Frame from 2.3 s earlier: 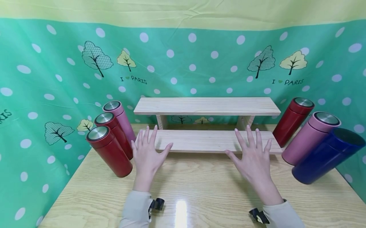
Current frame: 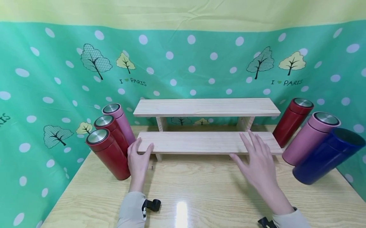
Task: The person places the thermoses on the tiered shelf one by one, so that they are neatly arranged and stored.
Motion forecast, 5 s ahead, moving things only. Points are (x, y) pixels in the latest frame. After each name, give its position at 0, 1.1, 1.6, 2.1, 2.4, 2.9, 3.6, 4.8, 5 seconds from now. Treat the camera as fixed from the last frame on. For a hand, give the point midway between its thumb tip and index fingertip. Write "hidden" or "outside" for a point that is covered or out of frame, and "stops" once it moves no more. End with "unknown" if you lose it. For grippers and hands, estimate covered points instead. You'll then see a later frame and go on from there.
dark blue thermos: (327, 156) (327, 156) (327, 156) (327, 156) (327, 156) (326, 157) (325, 158) (309, 138) (302, 134)
right hand: (235, 144) (302, 168) (329, 172) unknown

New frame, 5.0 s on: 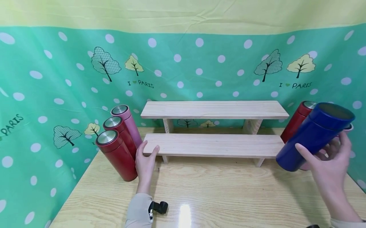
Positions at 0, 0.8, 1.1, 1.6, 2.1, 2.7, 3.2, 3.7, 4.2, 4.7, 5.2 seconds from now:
dark blue thermos: (314, 137) (284, 122) (279, 116) (274, 102) (269, 91) (263, 80) (257, 77) stops
right hand: (318, 138) (289, 122) (284, 114) (279, 98) (274, 85) (267, 73) (261, 69) (259, 70) (259, 72) (261, 76) (271, 87)

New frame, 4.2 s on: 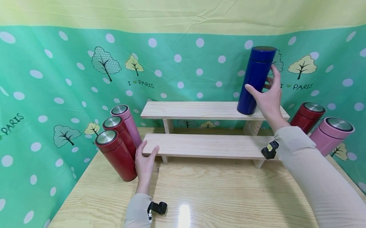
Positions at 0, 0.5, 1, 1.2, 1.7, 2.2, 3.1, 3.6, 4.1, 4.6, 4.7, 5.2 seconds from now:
right hand: (260, 72) (261, 77) (271, 88) (275, 96) (285, 115) (295, 134) (321, 151) (333, 156) (334, 156) (329, 154) (328, 153) (325, 150)

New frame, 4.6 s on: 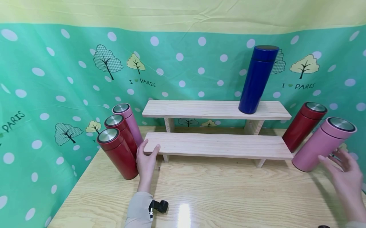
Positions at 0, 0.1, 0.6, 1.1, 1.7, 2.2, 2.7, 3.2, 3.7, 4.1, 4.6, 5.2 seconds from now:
pink thermos: (323, 144) (323, 144) (323, 144) (323, 145) (324, 144) (325, 146) (331, 147) (334, 145) (334, 143) (332, 140) (324, 136) (308, 132)
right hand: (331, 154) (329, 153) (327, 150) (323, 148) (323, 147) (323, 148) (328, 151) (330, 151) (331, 148) (329, 145) (319, 140) (303, 137)

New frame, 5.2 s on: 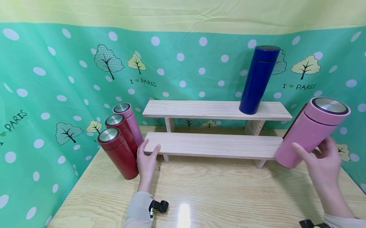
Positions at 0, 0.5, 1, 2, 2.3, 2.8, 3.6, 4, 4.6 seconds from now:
pink thermos: (310, 132) (295, 128) (281, 124) (255, 113) (249, 108) (240, 100) (232, 87) (229, 81) (224, 77)
right hand: (304, 138) (291, 132) (277, 128) (253, 116) (247, 110) (237, 102) (230, 89) (226, 82) (221, 76)

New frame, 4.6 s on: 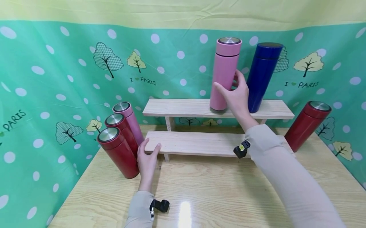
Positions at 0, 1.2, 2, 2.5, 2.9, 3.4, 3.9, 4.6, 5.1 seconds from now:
right hand: (222, 74) (220, 76) (220, 78) (226, 83) (235, 91) (245, 100) (256, 110) (276, 122) (293, 128)

